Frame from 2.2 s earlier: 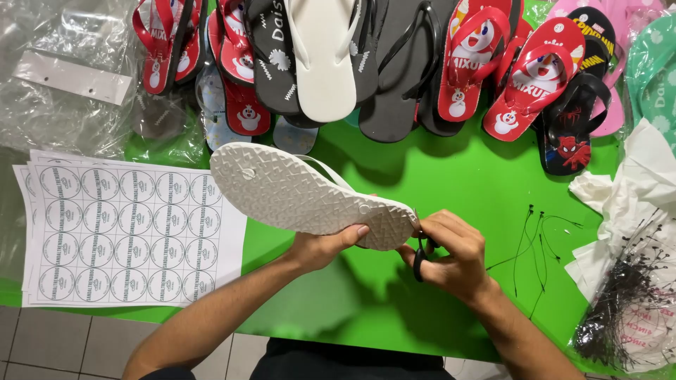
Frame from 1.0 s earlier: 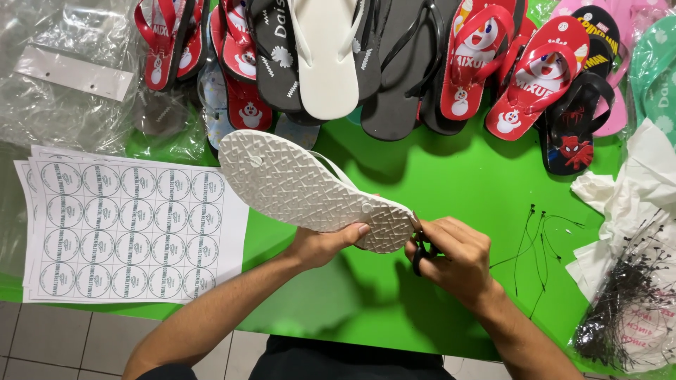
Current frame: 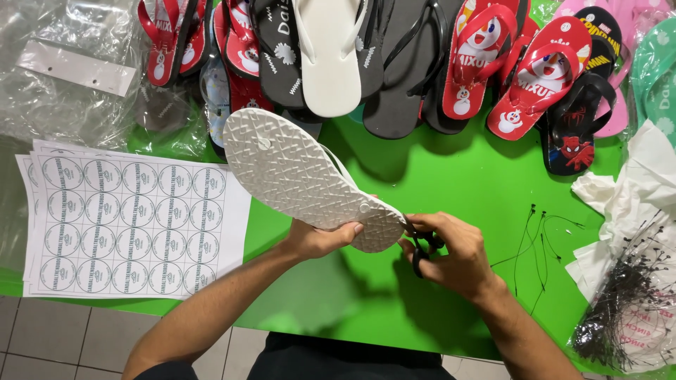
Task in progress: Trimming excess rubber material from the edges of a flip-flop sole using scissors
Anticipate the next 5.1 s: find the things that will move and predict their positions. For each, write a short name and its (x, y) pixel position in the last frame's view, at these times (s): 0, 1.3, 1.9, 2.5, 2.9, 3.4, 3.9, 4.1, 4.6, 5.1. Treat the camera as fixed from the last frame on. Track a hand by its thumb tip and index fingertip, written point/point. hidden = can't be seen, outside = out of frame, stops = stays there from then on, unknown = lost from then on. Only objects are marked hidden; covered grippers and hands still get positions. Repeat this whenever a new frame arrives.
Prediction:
left hand: (370, 229)/(365, 199) (370, 235)/(367, 204) (367, 224)/(362, 216) (377, 229)/(363, 223) stops
right hand: (404, 237)/(407, 220) (408, 228)/(409, 232) (405, 233)/(411, 232) (407, 228)/(410, 230) (405, 232)/(409, 231) (404, 230)/(409, 234) stops

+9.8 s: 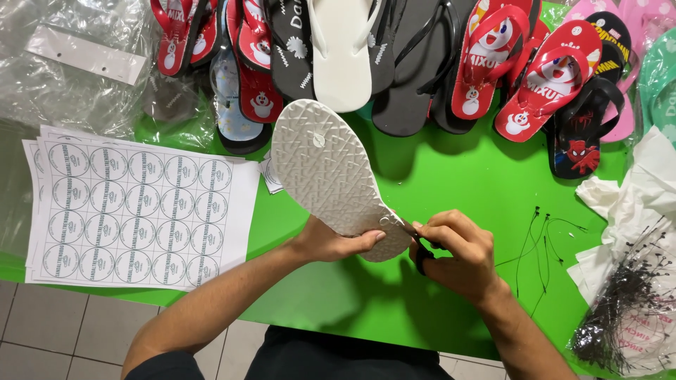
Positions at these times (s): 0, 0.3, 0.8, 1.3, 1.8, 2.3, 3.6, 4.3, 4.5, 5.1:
left hand: (388, 232)/(375, 225) (384, 229)/(373, 226) (389, 234)/(376, 224) (383, 233)/(374, 227) (385, 231)/(371, 222) (386, 234)/(376, 224) (385, 232)/(373, 218) (379, 228)/(369, 211) (379, 227)/(368, 213) (382, 242)/(393, 219)
right hand: (414, 227)/(419, 233) (414, 227)/(418, 233) (413, 230)/(419, 233) (414, 229)/(416, 236) (410, 232)/(417, 235) (413, 230)/(414, 236) (413, 232)/(417, 235) (408, 232)/(414, 224) (410, 227)/(418, 219) (416, 229)/(433, 242)

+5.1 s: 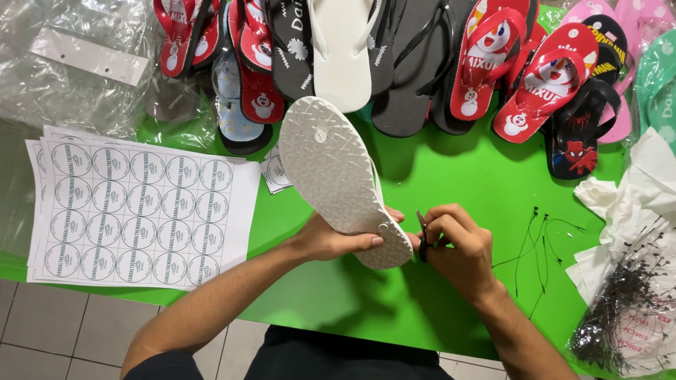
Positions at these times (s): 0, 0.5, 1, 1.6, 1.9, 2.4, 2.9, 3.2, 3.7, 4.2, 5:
white flip-flop: (340, 185) (343, 187) (333, 181) (320, 175) (325, 177) (319, 174) (325, 175) (320, 174) (321, 174) (328, 176) (329, 177)
black-handled scissors: (425, 233) (414, 232) (417, 226) (409, 226) (408, 225) (408, 224) (409, 227) (407, 224) (407, 224) (408, 228) (407, 231)
left hand: (382, 241)/(393, 218) (393, 250)/(395, 214) (379, 237)/(392, 215) (375, 224)/(380, 204) (379, 227)/(380, 205) (386, 220)/(370, 200) (381, 220)/(365, 200) (385, 221)/(369, 199) (373, 218)/(360, 203) (378, 222)/(366, 203) (375, 224)/(365, 203)
right hand: (416, 228)/(433, 240) (413, 236)/(415, 220) (407, 231)/(408, 207) (412, 238)/(422, 219) (412, 238)/(420, 224) (416, 237)/(412, 220) (409, 237)/(412, 223) (413, 234)/(405, 222) (410, 236)/(412, 219) (409, 237)/(408, 223) (409, 243)/(409, 228)

